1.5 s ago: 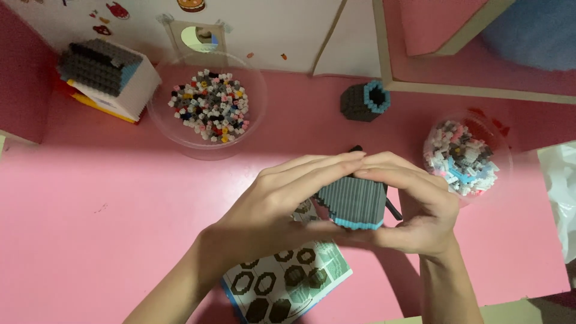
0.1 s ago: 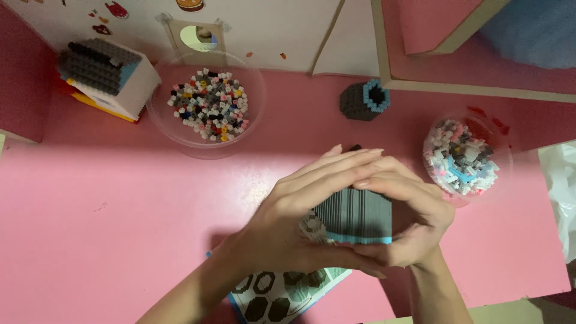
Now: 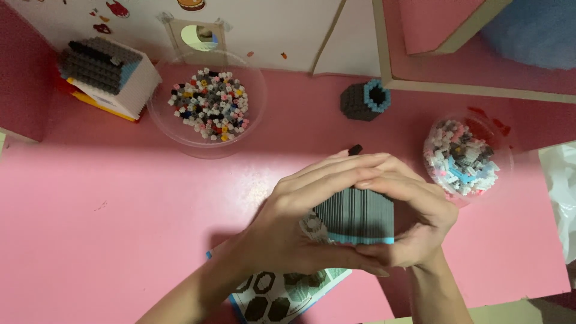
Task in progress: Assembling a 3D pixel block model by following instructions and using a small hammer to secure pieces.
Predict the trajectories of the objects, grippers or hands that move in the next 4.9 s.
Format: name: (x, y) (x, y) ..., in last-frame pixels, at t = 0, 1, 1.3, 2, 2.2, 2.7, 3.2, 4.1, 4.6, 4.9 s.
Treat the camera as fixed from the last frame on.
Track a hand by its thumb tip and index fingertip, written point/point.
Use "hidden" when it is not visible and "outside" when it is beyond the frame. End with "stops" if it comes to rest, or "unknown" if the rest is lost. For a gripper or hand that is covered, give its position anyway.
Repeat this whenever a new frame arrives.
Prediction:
gray block cup with blue rim: (356, 214) (342, 195) (333, 194) (331, 207) (343, 198) (343, 194) (350, 185) (355, 193) (344, 193) (349, 198)
left hand: (377, 264)/(378, 171) (343, 223)/(331, 157) (338, 223)/(317, 152) (355, 257)/(349, 169) (343, 253)/(328, 146) (334, 227)/(326, 170) (334, 222)/(326, 161) (363, 259)/(341, 155) (364, 257)/(346, 162) (364, 273)/(318, 138)
right hand: (355, 237)/(366, 184) (345, 222)/(355, 160) (338, 227)/(342, 164) (333, 234)/(342, 181) (367, 230)/(369, 169) (346, 229)/(348, 168) (353, 218)/(351, 159) (371, 218)/(354, 180) (395, 200)/(344, 157) (399, 194)/(351, 146)

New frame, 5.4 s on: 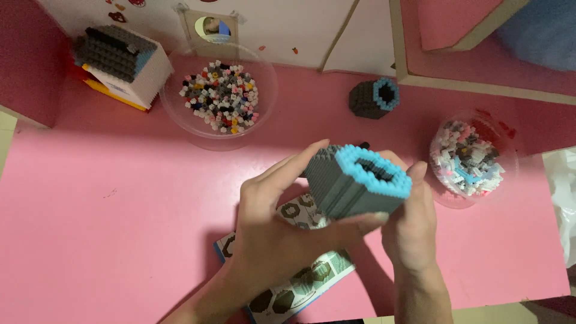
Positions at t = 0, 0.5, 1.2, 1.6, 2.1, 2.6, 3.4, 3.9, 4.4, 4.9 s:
gray block cup with blue rim: (357, 182) (349, 177) (356, 205) (351, 202) (347, 195) (336, 217) (314, 182) (323, 185) (321, 192) (333, 193)
left hand: (379, 217)/(350, 160) (357, 192)/(351, 169) (352, 233)/(347, 178) (354, 247)/(347, 159) (357, 251)/(339, 152) (330, 274)/(349, 166) (313, 211)/(305, 150) (304, 226)/(311, 181) (319, 233)/(311, 168) (330, 238)/(311, 144)
right hand: (418, 165)/(362, 167) (354, 205)/(379, 157) (366, 227)/(372, 187) (367, 229)/(375, 205) (360, 223)/(394, 189) (342, 255)/(377, 220) (331, 255)/(336, 193) (386, 256)/(336, 205) (403, 240)/(324, 199) (391, 216)/(327, 205)

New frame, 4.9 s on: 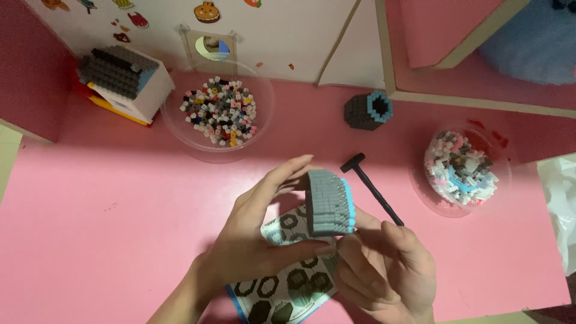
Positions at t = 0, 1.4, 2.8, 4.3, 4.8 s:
gray block cup with blue rim: (328, 203) (324, 177) (322, 163) (286, 193) (273, 181)
gray block cup with blue rim: (368, 111) (368, 111) (368, 111) (368, 106) (334, 218)
left hand: (326, 248)/(306, 157) (323, 205)/(291, 166) (322, 201)/(290, 161) (252, 175)/(272, 169) (241, 181)/(258, 161)
right hand: (385, 225)/(323, 215) (303, 213)/(341, 169) (312, 213)/(352, 160) (345, 113)/(395, 87) (318, 240)/(347, 176)

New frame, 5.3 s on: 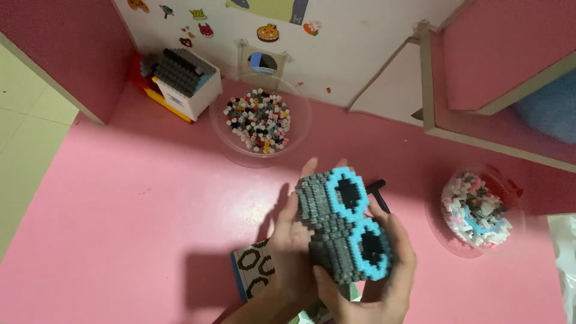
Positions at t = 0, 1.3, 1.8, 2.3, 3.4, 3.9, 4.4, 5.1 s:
gray block cup with blue rim: (331, 196) (307, 192) (313, 193) (316, 197) (315, 209) (323, 222) (357, 195) (342, 133)
gray block cup with blue rim: (351, 249) (334, 243) (332, 248) (334, 254) (330, 261) (332, 275) (362, 242) (361, 158)
left hand: (291, 192)/(316, 159) (276, 189)/(301, 151) (292, 199)/(312, 156) (286, 211)/(319, 160) (287, 200)/(329, 197) (303, 210)/(336, 206) (308, 241)/(321, 231) (170, 216)/(139, 198)
right hand: (312, 267)/(387, 214) (307, 268)/(362, 215) (305, 274)/(362, 221) (303, 276)/(369, 225) (342, 266)/(352, 213) (336, 261)/(343, 237) (371, 233)/(375, 210) (364, 150)/(357, 137)

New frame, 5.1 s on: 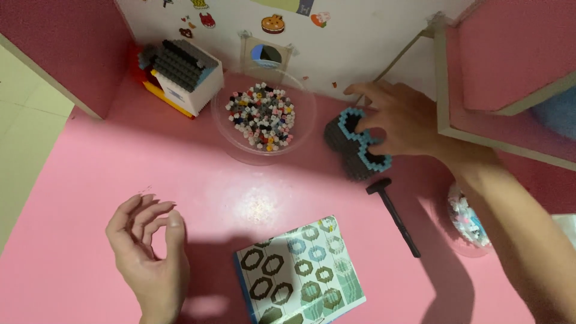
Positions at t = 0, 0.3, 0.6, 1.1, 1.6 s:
gray block cup with blue rim: (347, 131) (341, 129) (339, 123) stops
gray block cup with blue rim: (366, 157) (365, 150) (367, 138) (367, 131) (368, 128)
right hand: (370, 148)/(363, 135) (370, 131)/(355, 126) (366, 119)/(351, 117) (360, 102)/(347, 108) (381, 114)/(369, 99)

